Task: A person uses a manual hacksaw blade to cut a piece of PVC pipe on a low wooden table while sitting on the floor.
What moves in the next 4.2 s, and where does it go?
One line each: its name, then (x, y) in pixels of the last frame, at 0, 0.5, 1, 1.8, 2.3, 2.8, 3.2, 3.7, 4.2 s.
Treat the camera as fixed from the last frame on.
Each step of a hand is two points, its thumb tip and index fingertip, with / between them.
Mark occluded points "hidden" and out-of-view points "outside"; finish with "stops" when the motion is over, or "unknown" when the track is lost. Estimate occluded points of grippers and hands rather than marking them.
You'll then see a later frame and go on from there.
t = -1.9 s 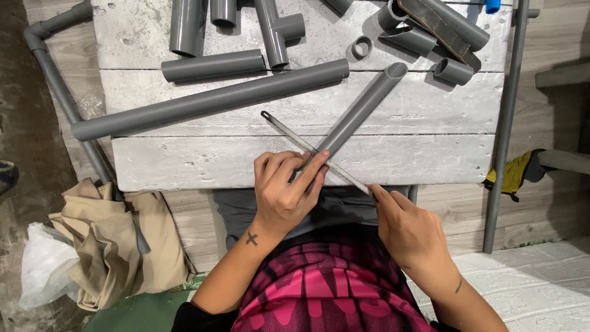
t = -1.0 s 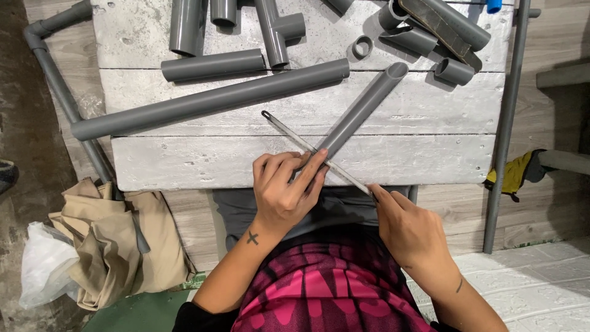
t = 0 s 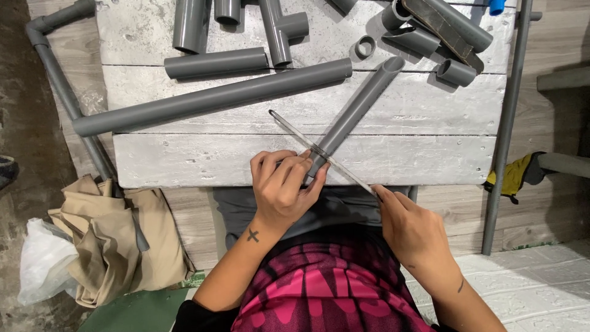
short gray PVC pipe with an angled end: (348, 120) (347, 132) (288, 171) (333, 194) (323, 172) (317, 162) stops
dark hacksaw blade: (329, 160) (364, 140) (379, 141) (358, 81) (366, 82) (354, 89) (383, 110) (362, 137) (357, 137)
left hand: (325, 162)/(310, 168) (314, 168)/(296, 160) (289, 143)/(288, 124) (354, 183)/(354, 163) (331, 178)/(335, 161) (334, 167)/(333, 150) (331, 165)/(331, 146) stops
right hand: (386, 204)/(375, 186) (406, 194)/(398, 186) (415, 189)/(406, 184) (362, 167)/(363, 152) (375, 157)/(375, 146) (374, 149)/(380, 139) (403, 177)/(389, 183) (379, 196)/(374, 211) (378, 190)/(374, 210)

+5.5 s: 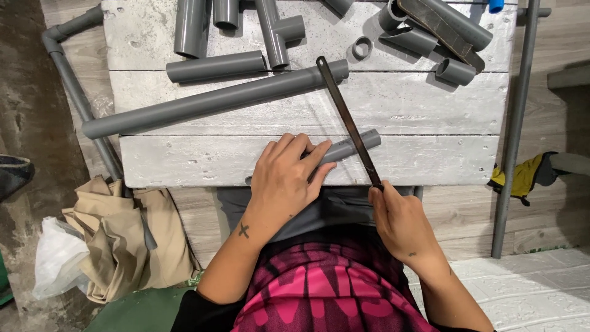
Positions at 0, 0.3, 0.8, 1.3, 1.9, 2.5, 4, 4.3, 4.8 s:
dark hacksaw blade: (354, 134) (354, 137) (353, 137) (353, 133) (348, 124) (348, 117) (347, 115) (359, 142) (359, 142)
right hand: (374, 190)/(371, 206) (379, 191)/(373, 207) (377, 192)/(373, 209) (377, 185)/(375, 203) (370, 177)/(372, 195) (367, 172)/(368, 192) (366, 172)/(368, 192) (377, 191)/(375, 212) (379, 191)/(377, 212)

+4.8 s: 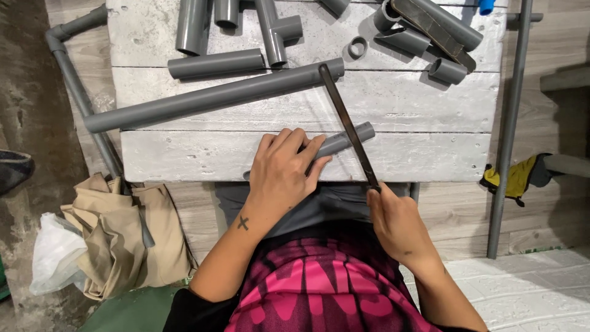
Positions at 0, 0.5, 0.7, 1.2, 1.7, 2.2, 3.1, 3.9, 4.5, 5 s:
dark hacksaw blade: (354, 139) (351, 134) (343, 111) (342, 107) (345, 116) (346, 119) (341, 107) (354, 144) (355, 123) (356, 117)
right hand: (373, 187)/(372, 208) (370, 185)/(369, 206) (361, 167)/(359, 186) (361, 166)/(359, 184) (362, 170)/(361, 193) (364, 172)/(363, 195) (359, 162)/(357, 182) (374, 192)/(371, 216) (370, 179)/(366, 201) (368, 172)/(364, 196)

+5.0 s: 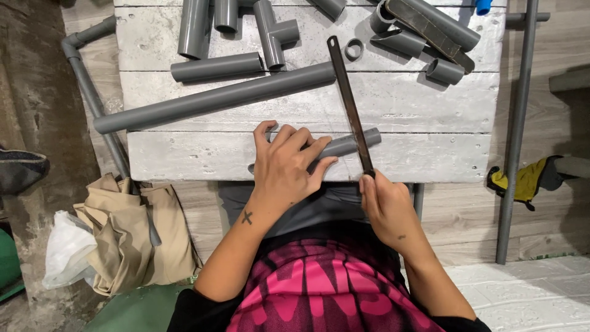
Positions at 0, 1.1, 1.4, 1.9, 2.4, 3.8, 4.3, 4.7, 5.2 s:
short gray PVC pipe with an angled end: (314, 152) (315, 149) (314, 147) (312, 145) (311, 141) (309, 135) (309, 134) (308, 134) (304, 135)
dark hacksaw blade: (354, 117) (353, 115) (355, 122) (353, 119) (359, 131) (358, 132) (359, 134) (358, 133) (352, 133)
left hand: (332, 156)/(329, 142) (331, 152)/(326, 138) (331, 149)/(326, 136) (328, 148)/(323, 134) (329, 142)/(323, 129) (328, 137)/(321, 121) (331, 132)/(322, 119) (332, 130)/(328, 121) (341, 126)/(340, 114)
right hand: (366, 172)/(363, 196) (368, 173)/(363, 196) (372, 176)/(368, 200) (369, 171)/(368, 195) (377, 180)/(372, 203) (374, 185)/(369, 208) (369, 186)/(369, 203) (368, 186)/(368, 204) (364, 185)/(365, 204)

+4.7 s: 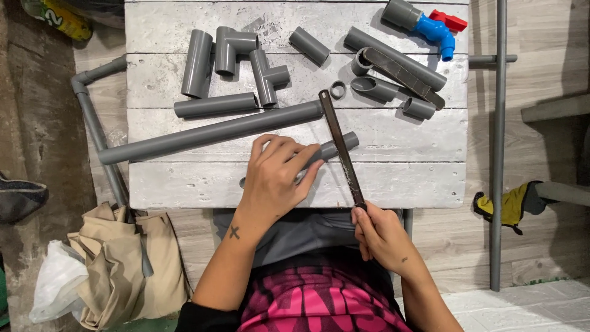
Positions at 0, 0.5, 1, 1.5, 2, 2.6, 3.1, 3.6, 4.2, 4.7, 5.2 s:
short gray PVC pipe with an angled end: (299, 161) (296, 163) (296, 163) (286, 161) (285, 163) (282, 162) stops
dark hacksaw blade: (346, 160) (340, 161) (342, 159) (335, 162) (333, 159) stops
left hand: (320, 158)/(316, 150) (329, 154)/(327, 143) (329, 154)/(330, 148) (320, 156)/(313, 156) (255, 155)/(272, 155) (281, 171)/(274, 158) stops
right hand: (356, 210)/(357, 227) (353, 208)/(354, 227) (352, 209)/(353, 226) (350, 207)/(353, 227) (349, 209)/(346, 230) (344, 208)/(340, 227) (346, 215)/(340, 218) (342, 215)/(338, 225) (343, 219)/(338, 230) (348, 216)/(342, 225) (343, 219)/(349, 230)

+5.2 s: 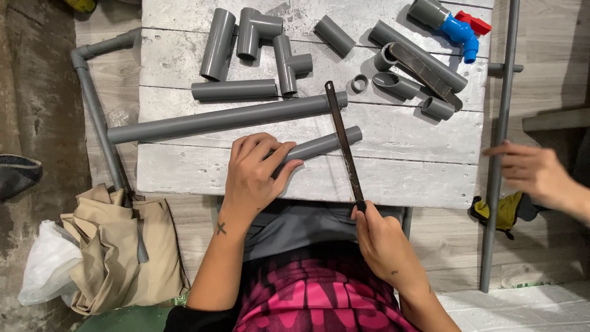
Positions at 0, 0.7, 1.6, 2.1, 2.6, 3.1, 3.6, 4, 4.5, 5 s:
dark hacksaw blade: (347, 153) (346, 153) (372, 145) (355, 153) (352, 157) (351, 157) (350, 157) (350, 157) (367, 150) (351, 158)
right hand: (357, 214)/(361, 226) (353, 217)/(358, 225) (378, 206)/(369, 212) (370, 210)/(362, 215) (365, 209)/(360, 214) (364, 209)/(358, 214) (367, 209)/(361, 213) (365, 211)/(358, 214) (377, 207)/(368, 212) (365, 214)/(359, 216)

